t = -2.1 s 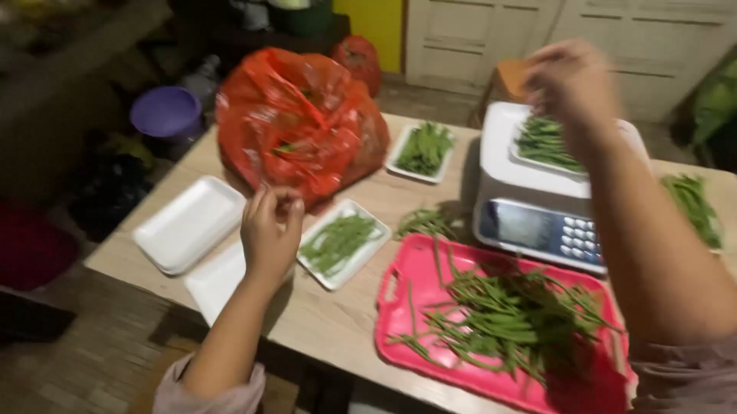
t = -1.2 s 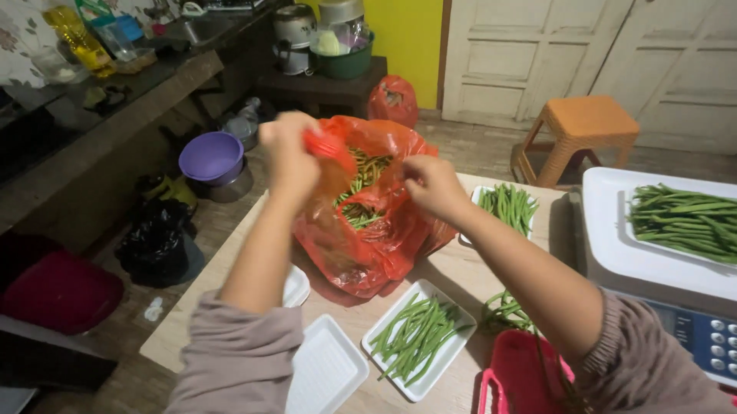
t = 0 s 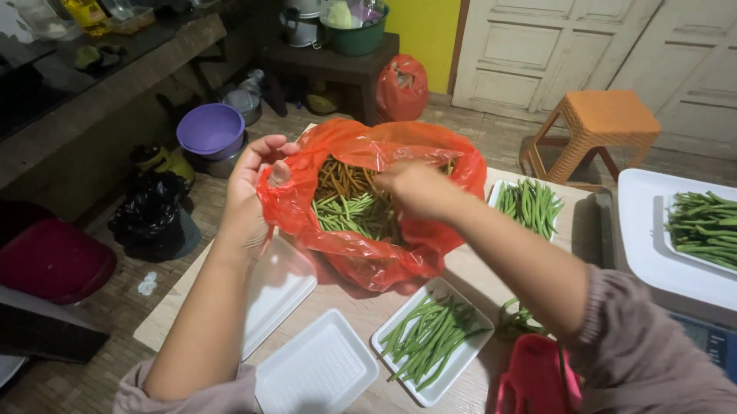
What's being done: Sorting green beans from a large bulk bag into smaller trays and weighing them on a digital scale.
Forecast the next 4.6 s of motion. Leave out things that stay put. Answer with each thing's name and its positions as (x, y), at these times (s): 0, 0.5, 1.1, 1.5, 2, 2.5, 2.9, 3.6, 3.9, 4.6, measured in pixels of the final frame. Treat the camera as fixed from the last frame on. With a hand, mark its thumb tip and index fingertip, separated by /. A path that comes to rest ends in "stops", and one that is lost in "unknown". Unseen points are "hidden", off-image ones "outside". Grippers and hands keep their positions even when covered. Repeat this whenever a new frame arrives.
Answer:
red plastic bag of beans: (368, 205) (363, 204) (337, 192) (329, 182) (328, 186) (333, 192) (334, 192) (345, 203) (349, 205) (367, 199)
handful of green beans: hidden hidden hidden hidden hidden hidden hidden (376, 153) (375, 126) (660, 241)
left hand: (278, 161)/(277, 142) (247, 162)/(248, 155) (227, 143)/(222, 124) (243, 159)/(238, 134) (241, 158)/(243, 139) (248, 157)/(248, 139) (243, 155)/(246, 139) (214, 153)/(222, 139) (217, 195)/(208, 166) (376, 284)/(358, 204)
right hand: (395, 201)/(381, 186) (366, 189)/(363, 180) (305, 177)/(314, 164) (292, 179)/(300, 168) (300, 170)/(306, 161) (322, 177)/(327, 164) (343, 165)/(348, 151) (360, 160)/(363, 126) (362, 142)/(360, 102) (648, 247)/(648, 194)

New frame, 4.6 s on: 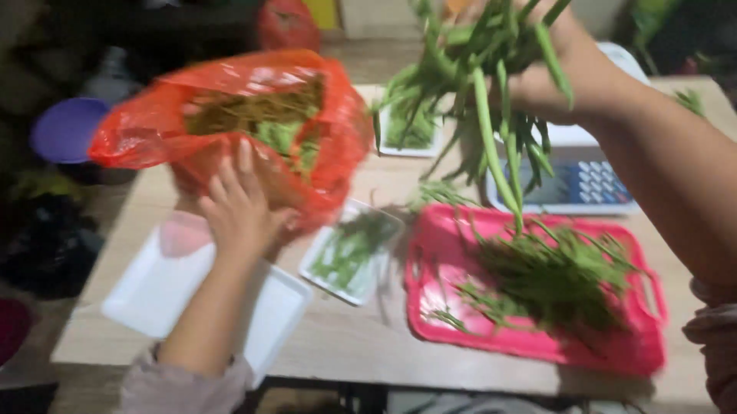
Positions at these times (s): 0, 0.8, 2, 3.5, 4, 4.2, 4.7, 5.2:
red plastic bag of beans: (248, 136) (287, 138) (384, 174) stops
handful of green beans: (478, 86) (533, 258) (549, 259) hidden hidden hidden hidden hidden
left hand: (295, 219)/(242, 144) (314, 186)/(282, 145) (456, 215)/(448, 193) unknown
right hand: (464, 91)/(456, 46) (557, 260)/(530, 224) (654, 191)/(624, 177) (679, 187)/(653, 171) (684, 194)/(659, 179) (686, 194)/(662, 178) (645, 187)/(631, 175) (595, 254)/(581, 236)

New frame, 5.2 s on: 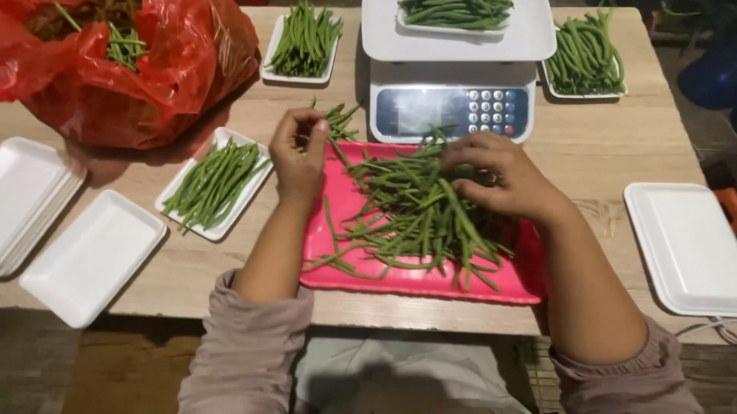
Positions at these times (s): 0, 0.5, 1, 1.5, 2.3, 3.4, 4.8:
long green bean: hidden hidden hidden hidden (483, 190) (530, 124) (532, 125)
left hand: (326, 125)/(324, 120) (398, 170)/(413, 144) (368, 176)/(385, 170) (350, 151)/(355, 140) (356, 152)/(364, 139) (361, 151)/(370, 139) (363, 152)/(372, 141)
right hand: (453, 184)/(441, 164) (486, 153)/(481, 140) (495, 157)/(484, 150) (510, 123)/(507, 119) (509, 197)/(506, 196) (534, 129)/(528, 126) (538, 126)/(533, 126)

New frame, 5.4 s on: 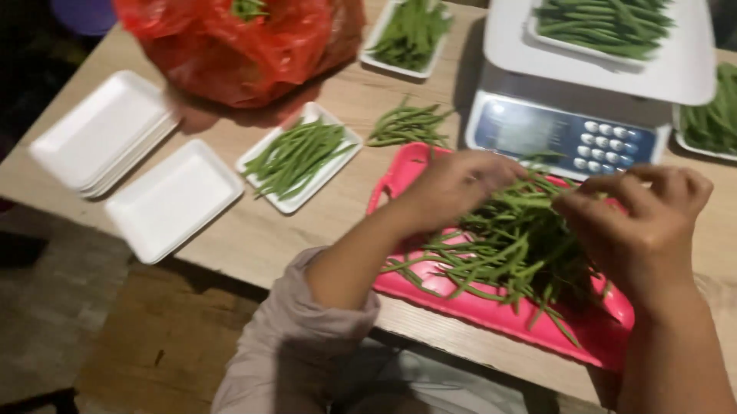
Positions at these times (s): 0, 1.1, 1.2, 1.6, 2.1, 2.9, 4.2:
long green bean: (541, 184) (298, 141) (297, 141) hidden hidden hidden hidden
green bean: hidden hidden hidden hidden hidden (628, 183) (553, 181)
left hand: (513, 181)/(524, 176) (277, 136)/(267, 130) (271, 131)/(269, 135) (328, 107)/(323, 87) (498, 192)/(509, 172) (499, 190)/(508, 183) (503, 169)/(491, 169)
right hand: (561, 199)/(562, 200) (655, 164)/(665, 145) (663, 163)/(672, 145) (696, 156)/(701, 143) (584, 207)/(578, 185) (645, 183)/(642, 158) (598, 205)/(599, 190)

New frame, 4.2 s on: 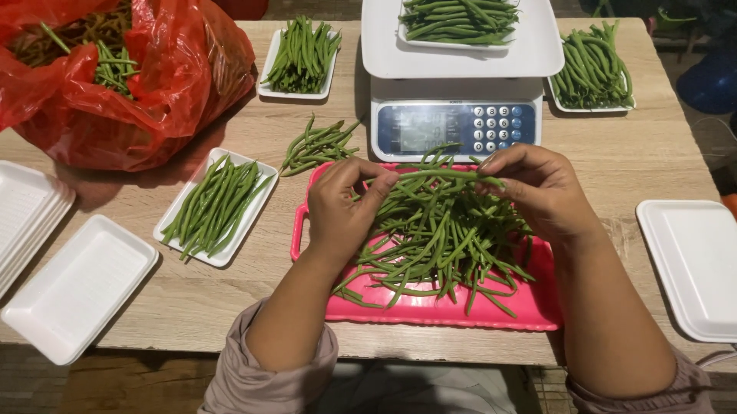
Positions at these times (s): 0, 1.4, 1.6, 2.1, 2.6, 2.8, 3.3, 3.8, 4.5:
green bean: (447, 174) (221, 159) (203, 181) hidden hidden hidden hidden hidden hidden
green bean: hidden hidden hidden hidden hidden hidden (453, 185) (486, 160) (460, 177)
left hand: (396, 175)/(388, 177) (204, 187)/(207, 173) (183, 210)/(194, 202) (311, 158)/(302, 131) (386, 194)/(383, 191) (392, 208)/(386, 197) (376, 190)/(373, 178) (394, 179)/(399, 178) (417, 195)/(423, 185)
right hand: (494, 185)/(491, 171) (471, 175)/(468, 169) (467, 181)/(466, 169) (486, 163)/(490, 154) (516, 155)/(516, 136) (472, 184)/(467, 163) (481, 176)/(478, 166) (523, 143)/(533, 130) (494, 159)/(502, 151)

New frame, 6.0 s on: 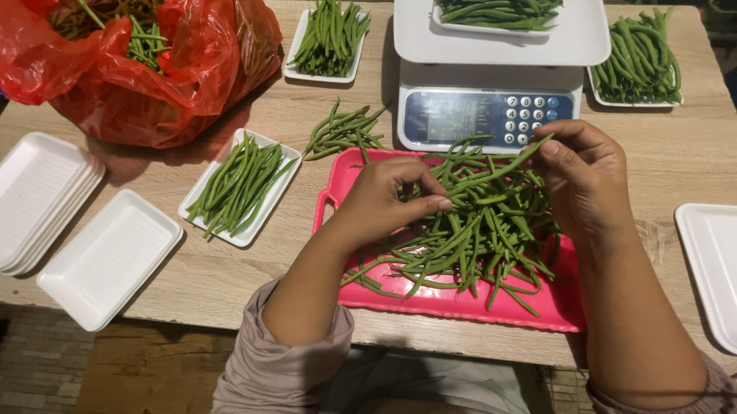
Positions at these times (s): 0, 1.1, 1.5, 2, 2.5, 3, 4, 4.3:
green bean: (497, 173) outside outside outside outside hidden hidden hidden
left hand: (448, 204)/(439, 201) outside outside outside outside outside (356, 173)/(364, 160) (410, 138)/(412, 122)
right hand: (543, 146)/(541, 135) (663, 113)/(671, 105) (649, 120)/(662, 114) (634, 119)/(644, 109) (632, 120)/(642, 109) (637, 123)/(650, 114) (592, 162)/(592, 161) (596, 154)/(600, 151)

